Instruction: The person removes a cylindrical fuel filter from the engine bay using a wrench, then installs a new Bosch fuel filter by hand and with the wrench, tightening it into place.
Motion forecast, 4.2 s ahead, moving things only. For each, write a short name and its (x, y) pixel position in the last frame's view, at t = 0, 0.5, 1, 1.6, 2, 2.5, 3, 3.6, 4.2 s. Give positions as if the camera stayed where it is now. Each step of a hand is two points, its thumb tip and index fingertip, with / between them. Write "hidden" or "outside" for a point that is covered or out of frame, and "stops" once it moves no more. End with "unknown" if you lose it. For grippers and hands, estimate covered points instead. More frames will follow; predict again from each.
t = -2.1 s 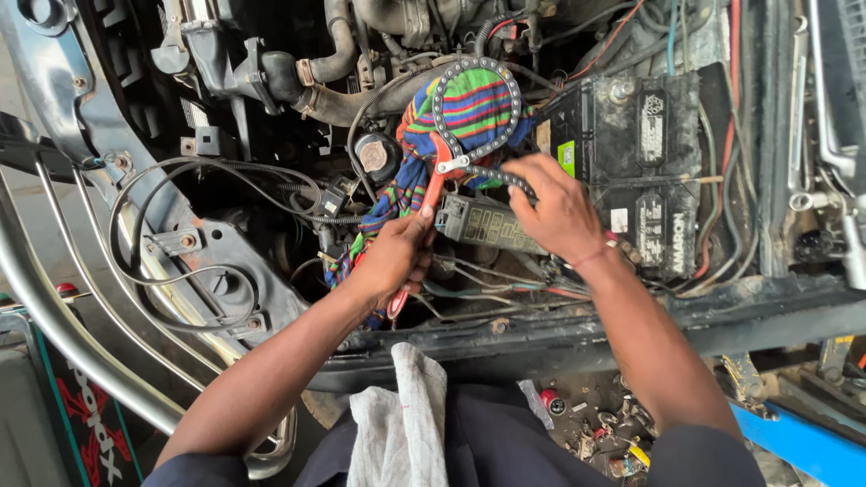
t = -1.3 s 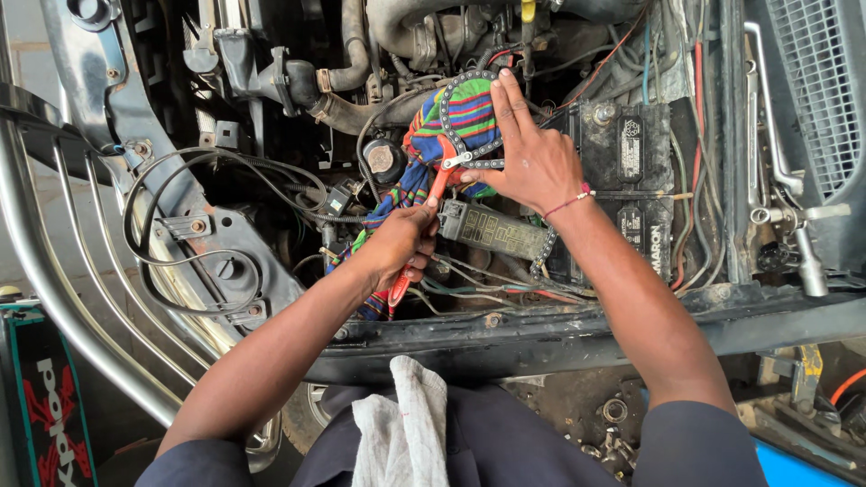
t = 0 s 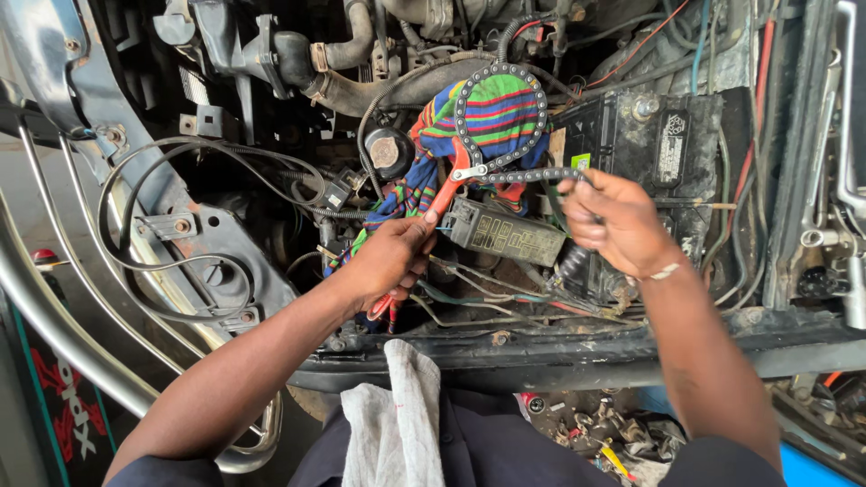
chain wrench with orange handle: (461, 172) (457, 172) (462, 176) (457, 198) (450, 195) (442, 182) (439, 179) (446, 180) (452, 176)
left hand: (433, 212)/(418, 251) (426, 213)/(412, 252) (434, 214)/(420, 253) (447, 213)/(453, 242) (432, 204)/(425, 240) (428, 198)/(425, 231) (425, 194)/(423, 228) (426, 196)/(422, 232) (462, 206)/(437, 122)
right hand: (582, 186)/(561, 190) (540, 300)/(558, 315) (474, 207)/(496, 196) (468, 209)/(487, 220) (459, 209)/(486, 221) (449, 195)/(516, 141) (442, 207)/(504, 83) (447, 203)/(531, 80) (471, 205)/(527, 75)

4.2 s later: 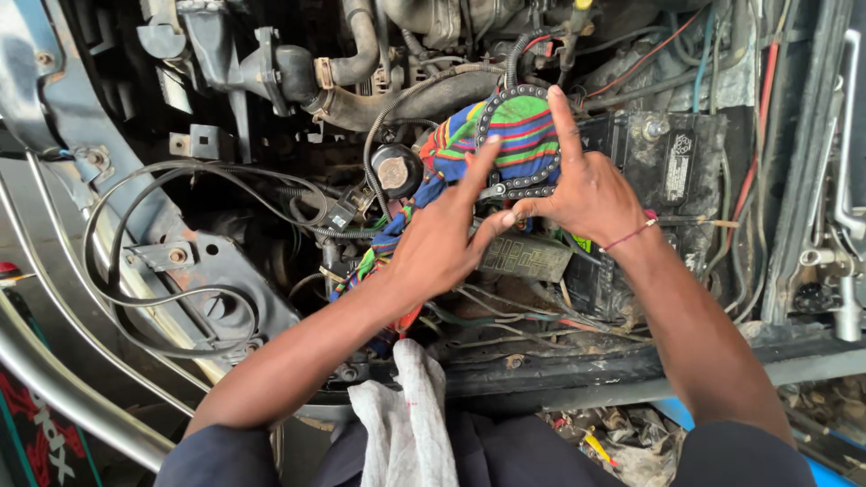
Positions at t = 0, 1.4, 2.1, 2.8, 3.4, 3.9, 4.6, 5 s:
chain wrench with orange handle: (492, 191) (472, 194) (473, 185) (469, 168) (467, 159) (478, 194) (484, 223) (479, 231)
left hand: (507, 221)/(484, 140) (465, 195)/(445, 235) (464, 185)/(437, 221) (461, 165)/(431, 200) (456, 153)/(419, 181) (466, 191)/(462, 238) (475, 227)/(486, 270) (469, 239)/(473, 280)
right hand: (508, 218)/(564, 89) (526, 213)/(575, 212) (529, 211)/(571, 209) (532, 199)/(574, 201) (527, 203)/(566, 201) (543, 196)/(569, 103) (522, 121)/(546, 137) (551, 150)/(572, 161)

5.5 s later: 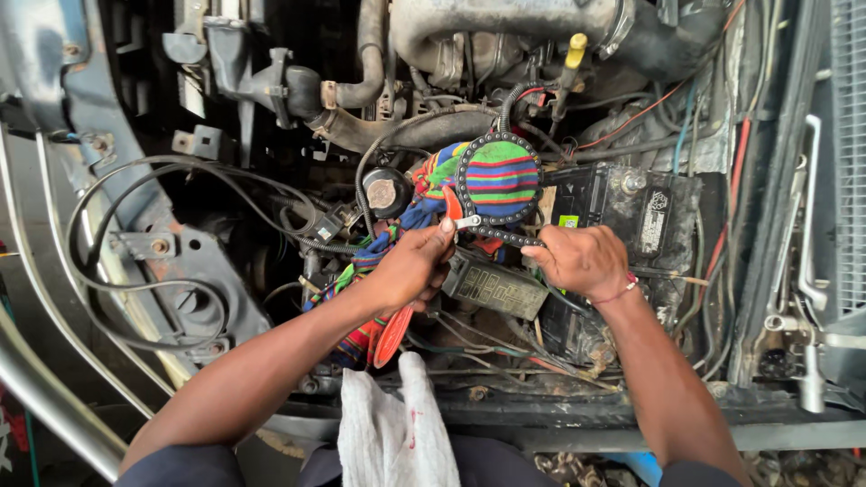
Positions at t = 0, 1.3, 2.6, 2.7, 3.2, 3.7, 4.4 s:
chain wrench with orange handle: (460, 221) (464, 221) (440, 235) (448, 238) (441, 225) (448, 207) (447, 209)
multicolored striped cloth: (441, 196) (441, 196) (441, 196) (441, 196) (441, 196) (441, 196) (442, 165)
left hand: (448, 222)/(440, 261) (453, 216)/(420, 240) (430, 238)/(433, 275) (437, 242)/(438, 276) (436, 235)/(442, 256) (444, 217)/(446, 238) (441, 220)/(446, 238)
right hand: (522, 250)/(559, 253) (524, 252)/(556, 248) (448, 214)/(463, 164) (455, 211)/(477, 162) (457, 257)/(513, 220) (486, 232)/(513, 215) (460, 190)/(515, 127)

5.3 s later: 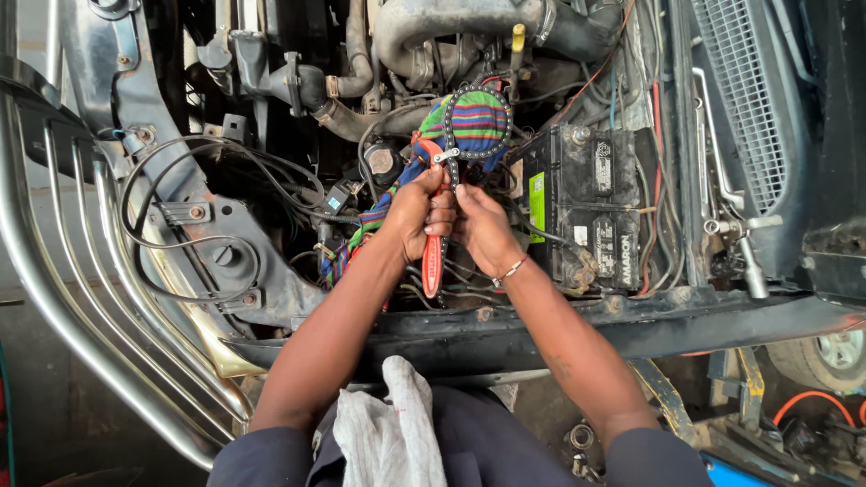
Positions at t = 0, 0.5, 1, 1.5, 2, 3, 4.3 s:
chain wrench with orange handle: (441, 157) (452, 169) (453, 165) (449, 162) (442, 168) (426, 156) (414, 145)
left hand: (439, 172)/(443, 183) (444, 176)/(449, 196) (442, 176)/(449, 190) (436, 168)/(432, 194) (434, 174)/(424, 205) (416, 163)/(406, 198) (406, 164)/(383, 178)
right hand: (465, 195)/(456, 193) (485, 212)/(511, 155) (494, 193)/(523, 121) (509, 173)/(519, 119) (499, 201)/(510, 201) (478, 174)/(488, 91) (480, 168)/(494, 107)

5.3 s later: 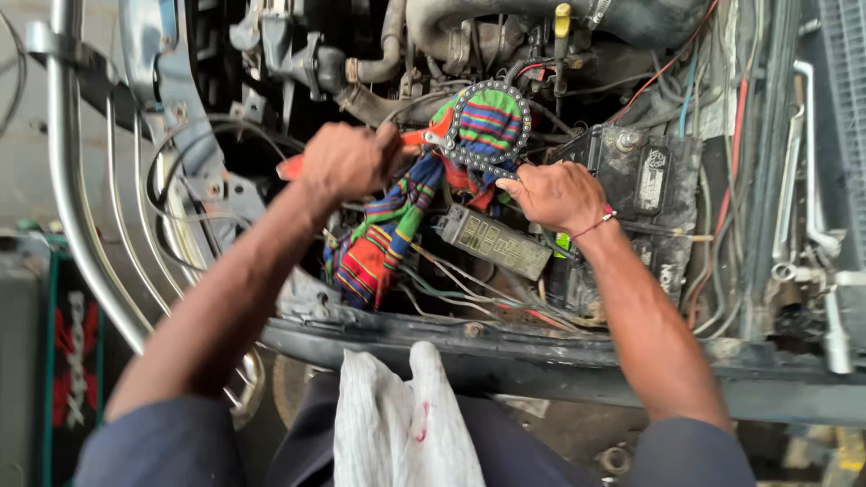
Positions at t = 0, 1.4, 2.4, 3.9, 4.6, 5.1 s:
chain wrench with orange handle: (433, 137) (433, 170) (446, 155) (460, 155) (457, 155) (454, 159)
left hand: (406, 151)/(381, 143) (536, 136)/(547, 79) (493, 84)/(472, 83) (456, 153)/(454, 143) (458, 143)/(462, 141) (440, 163)/(451, 158)
right hand: (496, 186)/(522, 188) (499, 174)/(524, 118) (513, 139)/(512, 124) (494, 173)/(529, 97) (497, 170)/(535, 90) (495, 171)/(534, 91)

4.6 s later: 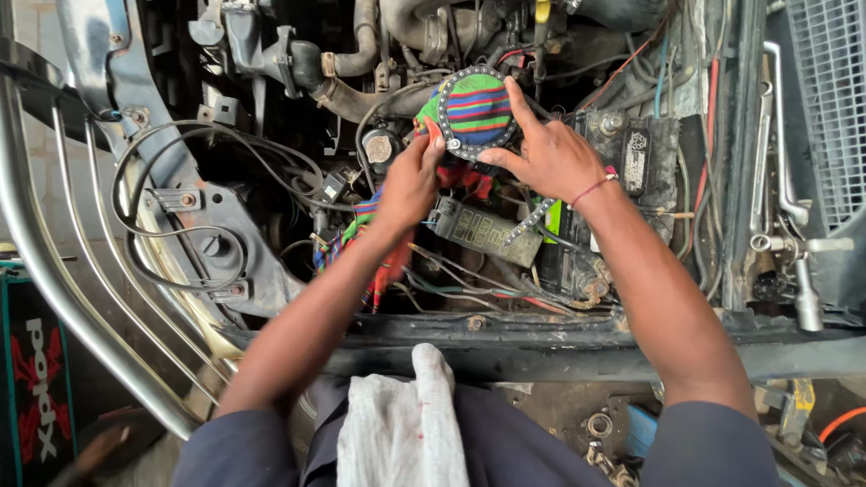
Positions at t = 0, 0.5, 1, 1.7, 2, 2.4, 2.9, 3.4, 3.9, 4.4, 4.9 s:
chain wrench with orange handle: (444, 143) (441, 148) (438, 148) (436, 142) (435, 140) (434, 132) (457, 159) (496, 169) (611, 450) outside (375, 415)
multicolored striped cloth: (436, 124) (436, 124) (436, 124) (436, 124) (436, 124) (436, 124) (436, 124) (436, 124) (535, 338) (557, 443) (371, 322)
left hand: (444, 131)/(448, 129) (428, 153)/(438, 147) (427, 155)/(425, 183) (427, 152)/(409, 176) (427, 149)/(411, 168) (422, 141)/(403, 156) (458, 174)/(449, 190) (476, 205)/(474, 189) (511, 393)/(496, 326) outside/(543, 478) (360, 370)/(388, 331)
right hand: (486, 157)/(519, 70) (484, 158)/(518, 72) (491, 166)/(530, 103) (497, 163)/(534, 153) (497, 165)/(533, 153) (492, 161)/(532, 153) (510, 183)/(542, 156) (518, 144)/(528, 116) (681, 390)/(669, 372) (638, 418)/(655, 403) (406, 424)/(433, 363)

